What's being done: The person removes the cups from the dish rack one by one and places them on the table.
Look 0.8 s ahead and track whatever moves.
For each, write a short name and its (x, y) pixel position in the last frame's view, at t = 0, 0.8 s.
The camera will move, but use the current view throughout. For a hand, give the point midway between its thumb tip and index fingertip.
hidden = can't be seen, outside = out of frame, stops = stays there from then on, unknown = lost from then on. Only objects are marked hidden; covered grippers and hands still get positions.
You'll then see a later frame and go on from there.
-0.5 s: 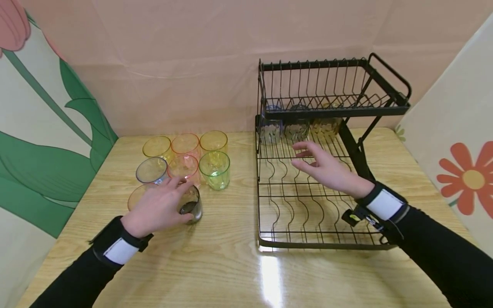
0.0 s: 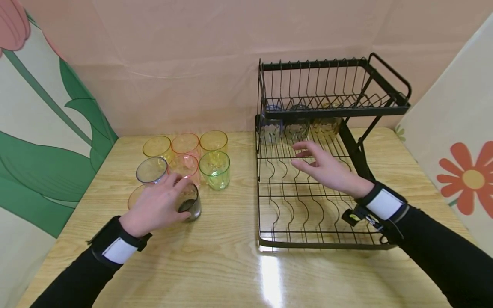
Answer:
left hand: (204, 198) (231, 171)
right hand: (305, 153) (295, 129)

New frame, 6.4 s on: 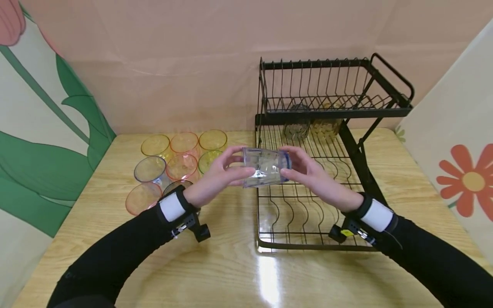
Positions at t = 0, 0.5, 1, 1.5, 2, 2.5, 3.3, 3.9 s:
clear blue-rimmed cup: (266, 167) (247, 181) (228, 197) (225, 199) (223, 199) (221, 199) stops
left hand: (263, 158) (253, 174) (247, 195) (246, 198) (244, 199) (241, 196) (244, 181) (244, 175)
right hand: (293, 158) (304, 154) (310, 158) (311, 158) (310, 159) (311, 160) (311, 133) (310, 109)

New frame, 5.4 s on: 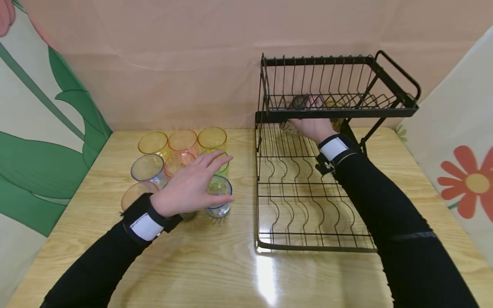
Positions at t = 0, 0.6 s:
smoky gray cup: (296, 118) (296, 145)
right hand: (305, 108) (314, 130)

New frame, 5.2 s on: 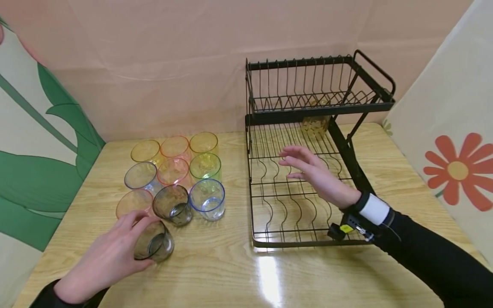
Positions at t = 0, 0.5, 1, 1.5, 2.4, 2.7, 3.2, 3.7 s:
translucent amber cup: (315, 121) (315, 121) (315, 121) (309, 120) (306, 120) (305, 121) (296, 132) (285, 146)
left hand: (170, 243) (175, 230) (221, 173) (246, 154) (248, 158) (248, 157) (246, 156) (251, 158)
right hand: (297, 153) (309, 137) unknown

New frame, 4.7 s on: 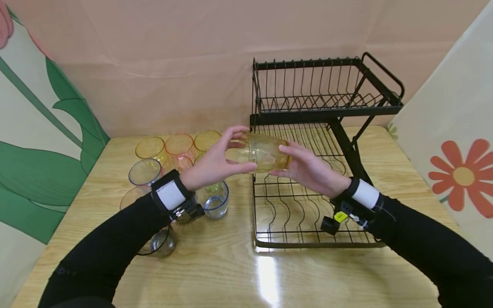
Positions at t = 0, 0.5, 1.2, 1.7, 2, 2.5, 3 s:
translucent amber cup: (263, 153) (260, 159) (223, 210) (199, 234) (195, 233) stops
left hand: (265, 148) (264, 153) (239, 207) (221, 239) (217, 239) (214, 237) (214, 233)
right hand: (287, 144) (288, 150) (299, 151) (303, 151) stops

